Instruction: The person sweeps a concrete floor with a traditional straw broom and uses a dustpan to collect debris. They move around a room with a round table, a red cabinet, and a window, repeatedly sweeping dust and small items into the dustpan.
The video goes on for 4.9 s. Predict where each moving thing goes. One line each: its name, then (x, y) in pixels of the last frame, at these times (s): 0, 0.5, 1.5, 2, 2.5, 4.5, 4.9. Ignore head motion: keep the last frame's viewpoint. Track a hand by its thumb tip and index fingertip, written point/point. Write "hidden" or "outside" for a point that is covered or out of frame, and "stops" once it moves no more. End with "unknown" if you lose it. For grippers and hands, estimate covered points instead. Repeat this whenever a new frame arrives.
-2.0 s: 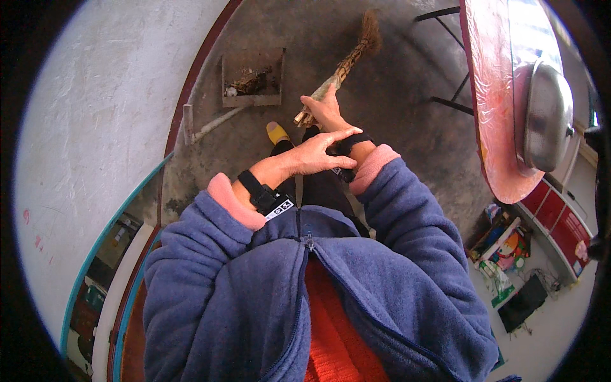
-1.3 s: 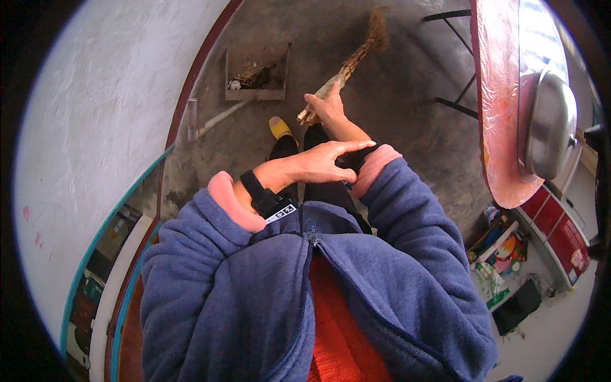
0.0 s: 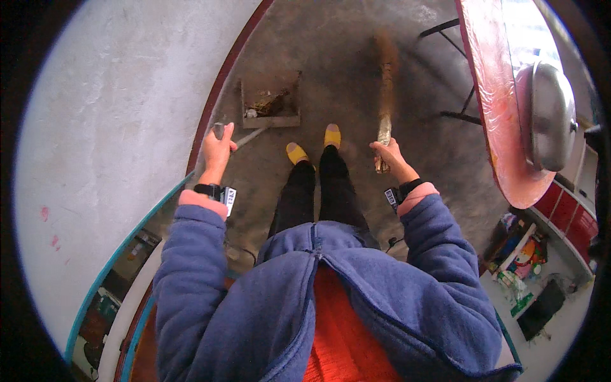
straw broom: (386, 103) (324, 128) (321, 92) (374, 5) (418, 25) outside (354, 2)
long-handled dustpan: (270, 105) (267, 109) (270, 101) (282, 84) (304, 51) (301, 9) (292, 20)
left hand: (232, 123)/(229, 131) (235, 119)/(232, 134) (220, 118)/(227, 140) (233, 80)/(237, 107) (258, 30)/(255, 57) outside/(249, 3) outside/(243, 16)
right hand: (374, 144)/(380, 142) (366, 198)/(366, 180) (359, 154)/(359, 141) (401, 35)/(399, 39) (425, 65)/(423, 67) outside (407, 48)/(402, 34)

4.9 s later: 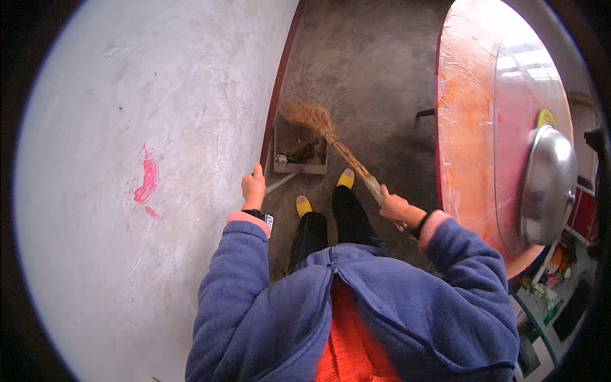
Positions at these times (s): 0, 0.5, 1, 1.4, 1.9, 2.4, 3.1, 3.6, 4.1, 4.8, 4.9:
straw broom: (347, 155) (357, 189) (384, 219) (409, 219) (395, 108) (401, 101) (416, 42) outside outside (430, 2) outside
long-handled dustpan: (301, 153) (300, 171) (301, 177) (307, 165) (327, 119) (323, 57) (347, 9) outside outside outside outside
left hand: (257, 164)/(261, 182) (265, 162)/(266, 182) (269, 162)/(272, 179) (272, 144)/(273, 163) (274, 100)/(276, 123) (297, 36)/(290, 60) outside/(305, 11) outside outside outside outside
right hand: (382, 212)/(384, 188) (363, 251)/(371, 234) (371, 268)/(376, 260) (390, 224)/(388, 226) (386, 138)/(381, 142) (383, 105)/(379, 110) (390, 28)/(386, 32) (388, 5)/(386, 11) (402, 1)/(398, 8) (405, 7)/(407, 14) (401, 2)/(403, 10)

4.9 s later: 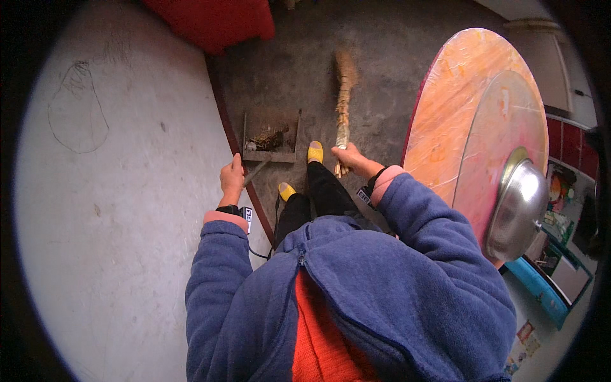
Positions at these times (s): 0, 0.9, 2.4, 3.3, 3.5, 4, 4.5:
straw broom: (344, 110) (320, 157) (312, 92) (342, 67) (364, 63) (322, 42) (331, 65)
long-handled dustpan: (271, 139) (260, 153) (260, 145) (278, 131) (279, 125) (246, 81) (243, 104)
left hand: (237, 154)/(242, 174) (233, 151)/(236, 163) (227, 163)/(233, 178) (225, 138)/(230, 154) (219, 137)/(227, 154) (211, 74)/(212, 93) (221, 88)/(220, 108)
right hand: (332, 150)/(337, 151) (345, 208)/(347, 200) (337, 112)/(333, 116) (344, 97)/(343, 99) (347, 93)/(348, 95) (347, 73)/(344, 78) (359, 109)/(356, 108)

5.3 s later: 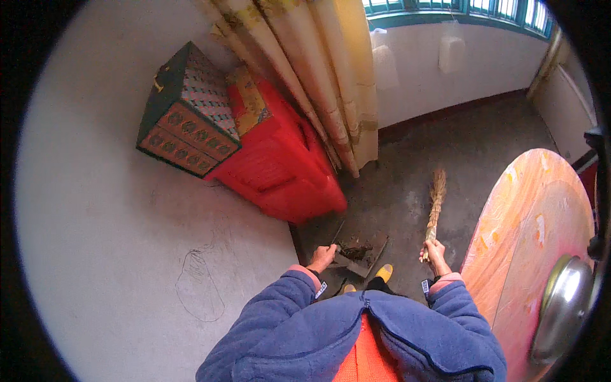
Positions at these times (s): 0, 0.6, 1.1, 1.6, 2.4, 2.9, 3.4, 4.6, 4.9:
straw broom: (433, 215) (416, 209) (443, 217) (408, 278) (445, 281) (456, 207) (448, 226) (471, 156) (489, 172)
long-handled dustpan: (358, 253) (372, 237) (374, 224) (371, 212) (380, 207) (398, 196) (404, 176) (411, 159) (417, 153)
left hand: (334, 246)/(332, 257) (347, 232)/(345, 244) (356, 211)/(351, 222) (363, 200)/(356, 213) (366, 192)/(360, 203) (376, 174)/(369, 186) (387, 156)/(381, 166) (391, 145)/(379, 157) (392, 146)/(379, 152)
right hand: (425, 243)/(425, 243) (424, 237)/(423, 237) (433, 254)/(434, 253) (386, 288)/(382, 290) (431, 274)/(427, 277) (435, 223)/(432, 226) (429, 223)/(423, 227) (457, 165)/(455, 169) (470, 172)/(468, 178)

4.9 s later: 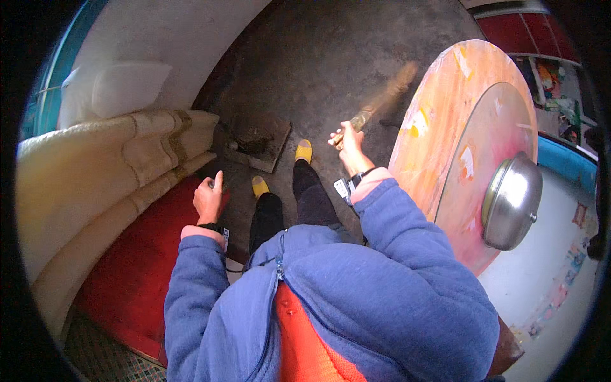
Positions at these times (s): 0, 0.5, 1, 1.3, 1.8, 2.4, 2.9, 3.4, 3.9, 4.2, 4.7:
straw broom: (372, 107) (331, 107) (327, 146) (300, 149) (319, 154) (290, 155) (334, 118) (279, 137) (329, 88) (354, 80) (367, 96)
long-handled dustpan: (256, 146) (253, 142) (241, 157) (239, 164) (241, 173) (247, 169) (247, 162) (247, 157) (257, 152) (260, 148) (277, 129)
left hand: (220, 173)/(214, 185) (220, 174)/(215, 183) (225, 170)/(220, 176) (225, 169)/(220, 171) (229, 174)/(220, 173) (230, 177)/(221, 172) (230, 179)/(221, 176) (227, 184)/(219, 185) (223, 185)/(215, 188) (221, 177)/(211, 186) (220, 123)/(204, 140)
right hand: (343, 121)/(343, 127) (305, 140)/(314, 138) (308, 182)/(313, 181) (292, 178)/(295, 179) (323, 187)/(323, 188) (321, 192)/(320, 185) (348, 155)/(348, 153) (321, 159)/(316, 147) (344, 107)/(343, 110) (355, 110)/(355, 112) (371, 124)/(369, 126)

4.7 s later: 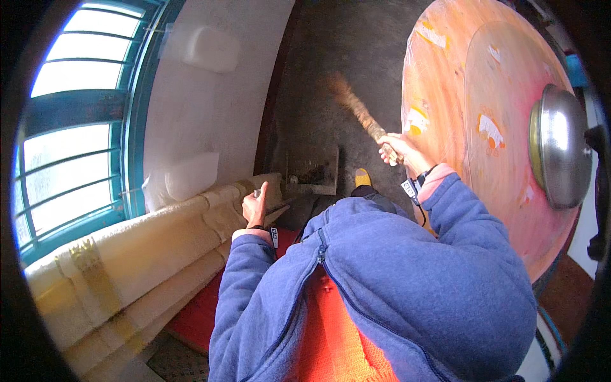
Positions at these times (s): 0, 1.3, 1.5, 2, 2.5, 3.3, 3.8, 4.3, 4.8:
straw broom: (366, 118) (308, 73) (305, 61) (361, 38) (395, 70) (335, 81) (350, 66) (353, 104) (349, 144)
long-handled dustpan: (312, 174) (277, 110) (280, 95) (298, 74) (304, 62) (297, 54) (296, 54) (294, 62) (289, 61)
left hand: (266, 184)/(261, 198) (241, 112)/(240, 132) (244, 101)/(242, 120) (255, 74)/(253, 92) (268, 50)/(263, 64) (281, 37)/(274, 44) (282, 39)/(276, 43) (284, 40)/(277, 44) (276, 45)/(266, 55)
right hand: (379, 141)/(381, 143) (316, 90)/(319, 93) (317, 73)/(319, 78) (362, 58)/(364, 62) (374, 85)/(381, 91) (344, 127)/(358, 117) (346, 102)/(360, 89) (340, 159)/(359, 153) (329, 180)/(335, 178)

